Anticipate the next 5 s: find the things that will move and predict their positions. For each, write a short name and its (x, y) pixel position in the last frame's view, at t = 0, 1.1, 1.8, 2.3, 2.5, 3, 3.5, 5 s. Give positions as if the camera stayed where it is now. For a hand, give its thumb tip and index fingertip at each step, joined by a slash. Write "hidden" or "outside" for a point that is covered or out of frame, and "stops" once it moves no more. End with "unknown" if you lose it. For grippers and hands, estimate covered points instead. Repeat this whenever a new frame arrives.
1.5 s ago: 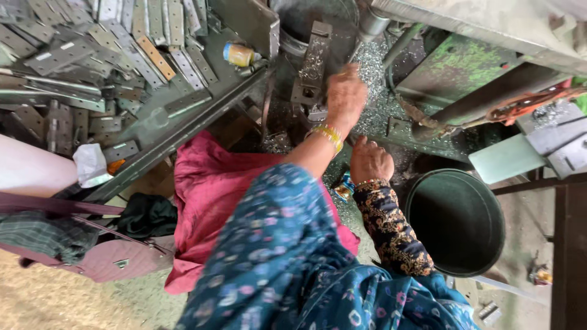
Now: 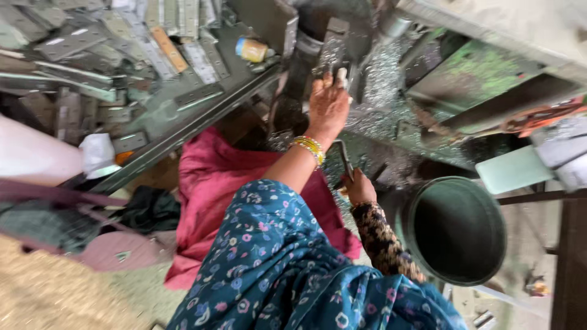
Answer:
bent metal lever handle: (347, 162) (349, 169) (361, 134) (379, 132) (379, 132) (354, 134) (348, 156) (350, 150)
steel hinge with holes: (349, 73) (356, 52) hidden hidden hidden hidden hidden hidden
steel hinge with holes: (199, 97) (199, 97) (195, 93) (289, 104) (306, 121) (351, 60) (353, 55) (353, 50)
left hand: (344, 97)/(342, 87) (355, 73)/(350, 69) (203, 93)/(201, 74) (285, 116)/(275, 95) (302, 112)/(308, 98) (341, 111)/(335, 104) (345, 92)/(343, 91) (346, 76)/(342, 66)
right hand: (346, 174)/(356, 176) (348, 175)/(358, 171) (371, 150)/(382, 145) (294, 129)/(294, 114) (319, 133)/(324, 113) (363, 149)/(371, 146) (359, 176)/(366, 175) (352, 174)/(363, 174)

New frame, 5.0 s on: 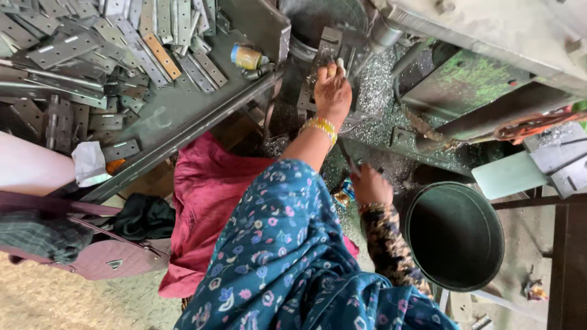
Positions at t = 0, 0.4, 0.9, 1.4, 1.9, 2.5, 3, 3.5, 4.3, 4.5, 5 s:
bent metal lever handle: (347, 155) (340, 164) (352, 145) (351, 145) (342, 161) (344, 156) (349, 155) (354, 143) (350, 151) (347, 155) (347, 146)
steel hinge with holes: (349, 57) (346, 55) (354, 78) (342, 74) (344, 70) (347, 56) (351, 58) hidden hidden hidden hidden
steel hinge with holes: hidden hidden hidden hidden hidden hidden hidden hidden (191, 64) (255, 73) (345, 66)
left hand: (343, 82)/(338, 72) (346, 75)/(343, 65) (361, 93)/(364, 87) (349, 109)/(338, 100) (338, 101)/(335, 85) (342, 92)/(339, 89) (345, 82)/(340, 79) (288, 85)/(286, 73) (189, 72)/(191, 59) (244, 78)/(251, 71) (341, 114)/(333, 100)
right hand: (349, 179)/(360, 179) (344, 184)/(353, 181) (362, 154)/(368, 150) (364, 162)/(368, 160) (346, 183)/(355, 179) (349, 180)/(359, 177) (353, 178)/(364, 174) (368, 165)/(381, 158) (355, 172)/(367, 168) (353, 172)/(362, 168) (360, 164)/(367, 160)

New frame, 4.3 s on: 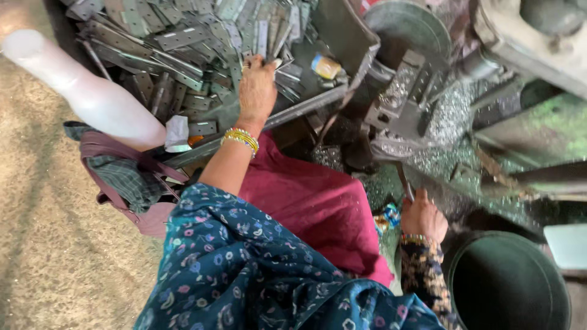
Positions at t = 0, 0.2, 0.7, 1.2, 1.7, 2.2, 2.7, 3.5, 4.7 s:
bent metal lever handle: (404, 178) (398, 180) (401, 172) (398, 182) (392, 186) (385, 192) (399, 164) (387, 193) (388, 195)
steel hinge with holes: (271, 66) (328, 83) (418, 92) (419, 88) (420, 88) (423, 84) (407, 113) (412, 103) (424, 84)
left hand: (269, 73)/(273, 62) (317, 86)/(325, 81) (402, 138)/(396, 123) (406, 119)/(405, 106) (409, 114)/(407, 105) (414, 103)/(413, 85) (402, 134)/(414, 124) (412, 127)/(405, 112) (415, 103)/(411, 97)
right hand: (404, 200)/(417, 199) (402, 199)/(412, 197) (411, 193)/(419, 190) (397, 208)/(410, 208) (392, 207)/(404, 208) (383, 211)/(396, 212) (409, 189)/(419, 180) (384, 210)/(398, 206) (389, 212)/(401, 211)

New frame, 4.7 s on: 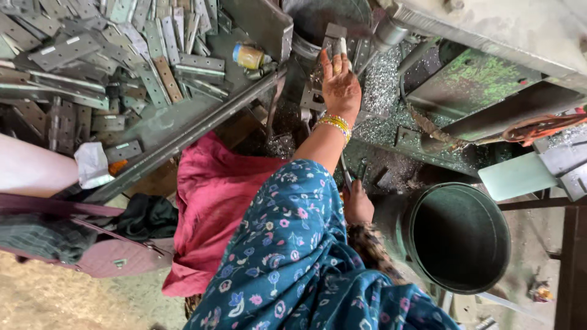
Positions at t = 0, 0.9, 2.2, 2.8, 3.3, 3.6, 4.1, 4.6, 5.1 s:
bent metal lever handle: (345, 170) (355, 144) (349, 158) (346, 160) (345, 155) (344, 161) (343, 159) (347, 151) (347, 148)
steel hinge with holes: (200, 66) (215, 80) (354, 59) (353, 51) (350, 50) (347, 47) (348, 50) (354, 76) (348, 72)
left hand: (349, 76)/(345, 70) (213, 93)/(206, 77) (344, 103)/(339, 96) (346, 93)/(342, 82) (343, 85)/(340, 83) (346, 82)/(343, 76) (345, 71)/(341, 65) (353, 97)/(359, 87) (343, 107)/(337, 99)
right hand: (350, 185)/(361, 182) (369, 164)/(374, 160) (350, 177)/(360, 177) (348, 174)/(358, 179) (346, 176)/(358, 181) (340, 177)/(349, 188) (338, 180)/(350, 185) (344, 163)/(359, 167) (358, 150)/(360, 172)

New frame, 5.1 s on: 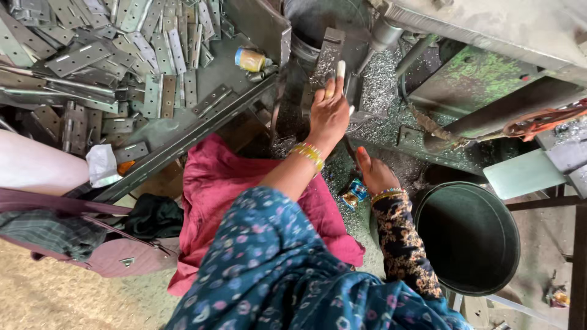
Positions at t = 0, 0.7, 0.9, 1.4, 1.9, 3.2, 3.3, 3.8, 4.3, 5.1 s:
bent metal lever handle: (350, 149) (347, 161) (354, 153) (348, 166) (359, 153) (347, 154) (351, 161) stops
steel hinge with holes: (349, 73) (348, 63) (350, 55) (354, 56) hidden hidden hidden hidden hidden hidden
steel hinge with holes: hidden hidden hidden hidden (196, 80) (345, 68) (349, 66) (348, 58) stops
left hand: (345, 109)/(339, 101) (346, 92)/(341, 85) (349, 87)/(343, 85) (350, 78)/(346, 77) (208, 70)/(212, 71) (339, 118)/(341, 110) (350, 120)/(350, 106) (342, 102)/(339, 94) (347, 86)/(344, 73) (348, 76)/(345, 62)
right hand: (361, 151)/(364, 173) (347, 175)/(354, 183) (354, 173)/(364, 180) (349, 177)/(361, 184) (358, 169)/(370, 172) (346, 171)/(357, 174) (346, 173)/(356, 175) (345, 179)/(353, 181) (350, 176)/(360, 181) (344, 180)/(353, 185)

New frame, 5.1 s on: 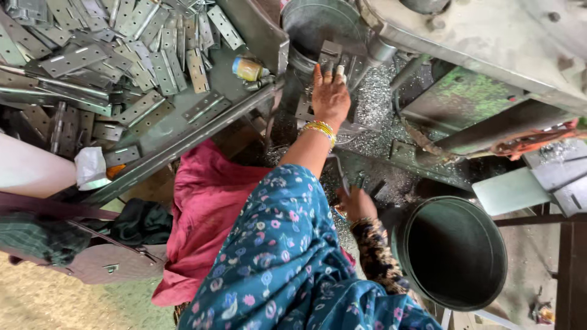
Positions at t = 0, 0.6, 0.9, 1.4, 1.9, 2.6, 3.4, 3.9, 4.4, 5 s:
steel hinge with holes: (347, 68) (344, 88) (342, 95) (342, 84) (343, 79) (343, 72) hidden hidden hidden hidden
dark steel hinge with holes: (205, 109) (205, 109) (205, 109) (205, 109) (205, 109) (205, 109) (208, 108) (213, 101) (326, 95) (343, 77)
left hand: (343, 89)/(341, 75) (357, 103)/(353, 103) (339, 125)/(332, 109) (342, 114)/(336, 104) (344, 104)/(338, 94) (339, 97)/(334, 92) (217, 107)/(196, 86) (203, 99)/(208, 91) (318, 103)/(318, 87) (335, 118)/(331, 113)
right hand: (337, 191)/(345, 196) (343, 179)/(354, 183) (342, 177)/(357, 177) (337, 192)/(341, 189) (344, 192)/(351, 189) (335, 195)/(344, 193) (339, 191)/(347, 192) (341, 183)/(348, 184) (336, 189)/(344, 193) (334, 187)/(344, 192)

